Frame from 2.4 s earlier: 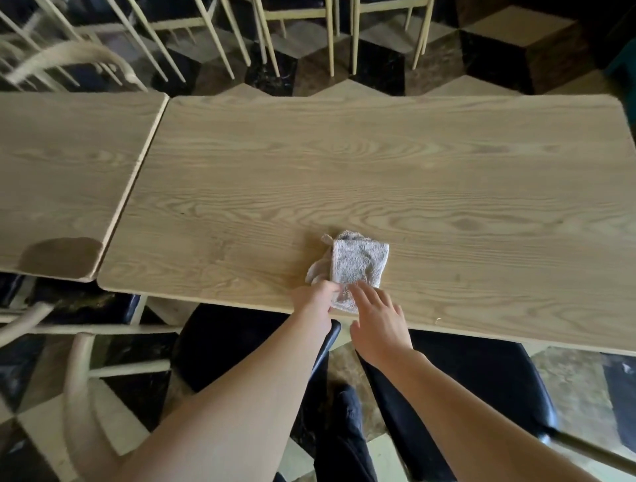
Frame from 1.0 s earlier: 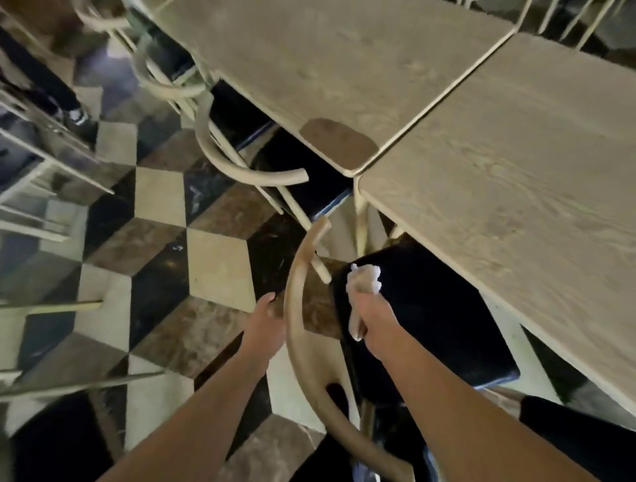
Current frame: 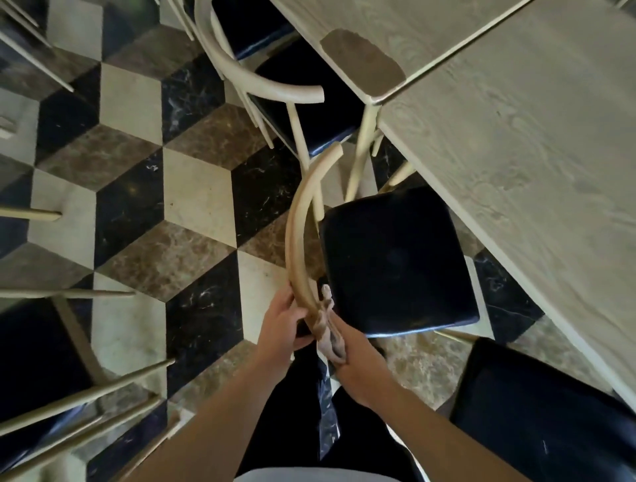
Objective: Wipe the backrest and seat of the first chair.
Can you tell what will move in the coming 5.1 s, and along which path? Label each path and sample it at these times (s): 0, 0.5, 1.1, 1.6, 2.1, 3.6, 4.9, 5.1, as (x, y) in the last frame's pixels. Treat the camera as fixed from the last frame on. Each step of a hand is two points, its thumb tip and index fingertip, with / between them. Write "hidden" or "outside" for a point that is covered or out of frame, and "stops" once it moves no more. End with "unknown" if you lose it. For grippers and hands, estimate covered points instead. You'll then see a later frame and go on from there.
small pale cloth: (330, 330) (347, 361) (319, 150) (281, 250) (371, 381) (280, 225) (329, 201) (346, 185)
left hand: (311, 311)/(310, 283) (303, 300)/(309, 291) (254, 232)/(269, 239) (243, 250)/(260, 250) (288, 270)/(299, 266) (249, 237)/(274, 237) (290, 169)/(301, 168) (329, 141)/(337, 135)
right hand: (334, 361)/(315, 318) (360, 382)/(342, 359) (302, 164)/(330, 139) (290, 289)/(269, 255) (402, 415)/(359, 389) (283, 255)/(280, 211) (331, 187)/(328, 193) (340, 179)/(341, 180)

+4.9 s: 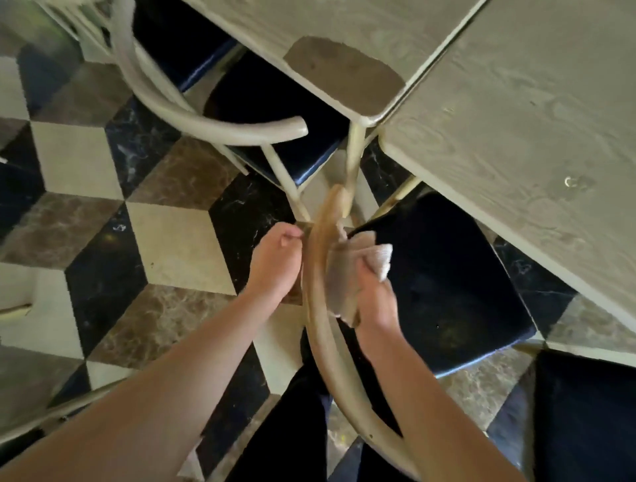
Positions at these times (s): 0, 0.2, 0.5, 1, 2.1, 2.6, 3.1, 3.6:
small pale cloth: (354, 270) (365, 235) (343, 239) (335, 246) (334, 243) (437, 359) (441, 436) (393, 392)
left hand: (292, 236)/(306, 231) (333, 188)/(339, 175) (350, 198)/(358, 184) (358, 211)/(369, 201) (356, 210)/(360, 206) (363, 250)/(365, 232) (452, 443)/(444, 406) (462, 441)/(447, 395)
right hand: (354, 254)/(348, 256) (358, 231)/(356, 228) (331, 266)/(330, 234) (315, 251)/(318, 238) (324, 258)/(326, 242) (434, 394)/(427, 362) (411, 479)/(416, 455) (390, 402)/(391, 392)

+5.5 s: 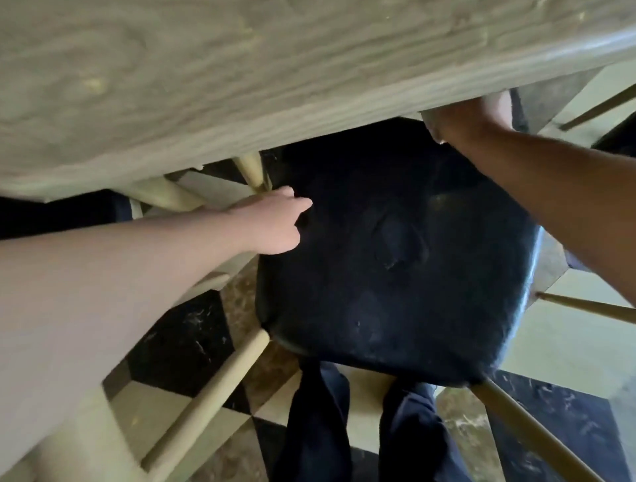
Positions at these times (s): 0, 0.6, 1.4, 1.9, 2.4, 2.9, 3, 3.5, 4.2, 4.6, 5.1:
small pale cloth: hidden (312, 182) (310, 326) (399, 264) (496, 196) (427, 353) (418, 351) (305, 327) (505, 290) (498, 157) (298, 236)
left hand: (284, 225)/(306, 201) (275, 161)/(275, 180) (302, 176)/(293, 162) (308, 149)/(298, 144) (316, 231)/(327, 185) (305, 245)/(331, 187) (305, 246)/(331, 189) (288, 219)/(329, 190) (301, 227)/(330, 191) (314, 155)/(317, 149) (274, 159)/(275, 160)

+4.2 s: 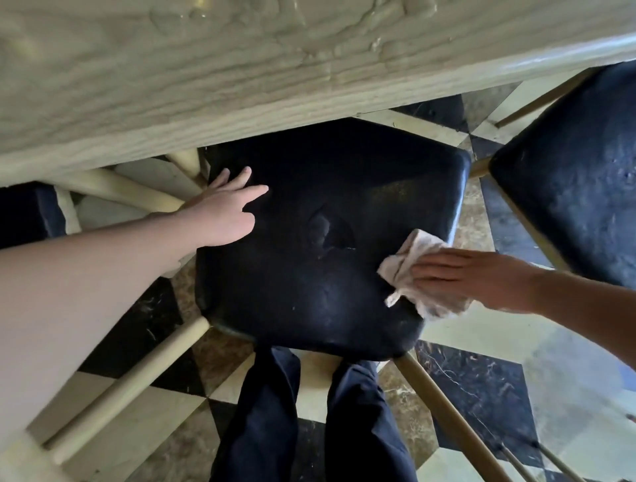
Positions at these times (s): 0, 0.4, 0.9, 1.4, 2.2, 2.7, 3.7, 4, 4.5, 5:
small pale cloth: (422, 275) (419, 155) (233, 226) (379, 315) (274, 189) (303, 313) (254, 240) (313, 321) (373, 184) (250, 275)
left hand: (236, 218)/(267, 183) (242, 149)/(250, 142) (201, 151)/(206, 152) (229, 222)/(254, 185) (243, 165)/(247, 155) (251, 189)/(253, 179) (256, 178)/(245, 169) (261, 210)/(253, 186) (249, 219)/(252, 182) (245, 180)/(227, 165)
right hand: (483, 279)/(419, 270) (397, 175)/(428, 148) (239, 269)/(222, 221) (422, 317)/(375, 306) (263, 233)/(265, 184) (347, 330)/(301, 315) (263, 279)/(252, 230) (357, 326)/(310, 322) (377, 207)/(368, 172) (265, 305)/(247, 268)

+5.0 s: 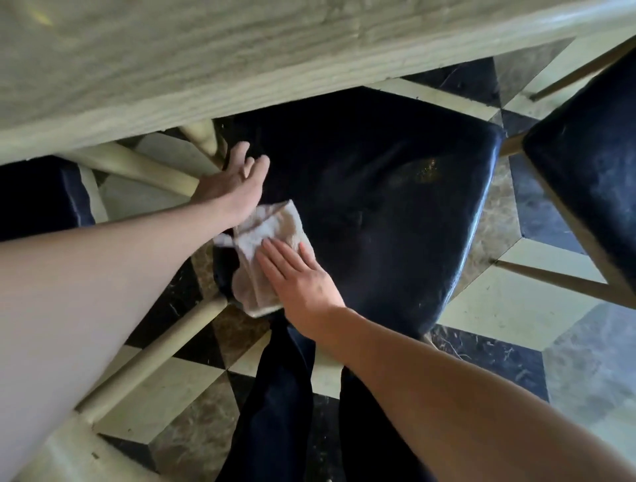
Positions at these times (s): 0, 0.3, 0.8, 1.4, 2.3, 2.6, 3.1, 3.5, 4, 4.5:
small pale cloth: (266, 255) (351, 293) (391, 165) (388, 263) (319, 271) (448, 151) (285, 249) (430, 150) (252, 208) (432, 245)
left hand: (261, 158)/(243, 143) (289, 248)/(279, 170) (260, 197)/(262, 150) (276, 174)/(255, 153) (273, 173)/(254, 179) (266, 174)/(253, 172) (249, 160)/(251, 160) (250, 151)/(250, 171) (250, 100)/(252, 101) (280, 175)/(279, 151)
right hand: (282, 285)/(263, 248) (395, 297)/(350, 287) (367, 198)/(400, 162) (425, 269)/(386, 257) (354, 292)/(322, 267) (450, 184)/(451, 145) (309, 284)/(284, 245) (428, 185)/(434, 141) (261, 245)/(241, 198) (488, 246)/(425, 238)

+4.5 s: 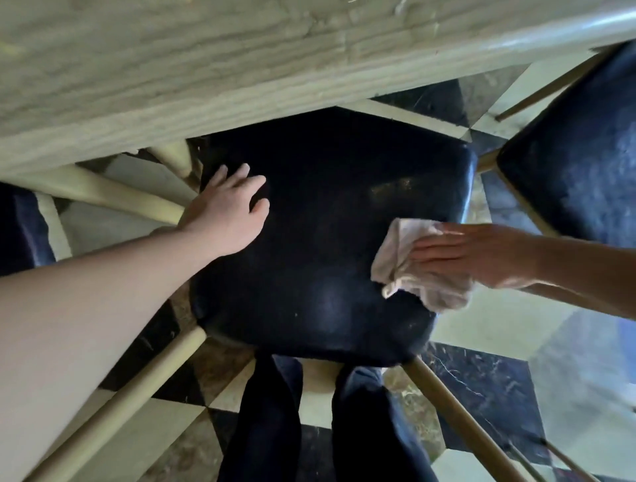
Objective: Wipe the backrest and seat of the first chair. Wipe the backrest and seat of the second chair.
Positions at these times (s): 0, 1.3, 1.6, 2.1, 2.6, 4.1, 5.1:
small pale cloth: (419, 262) hidden hidden outside outside outside outside

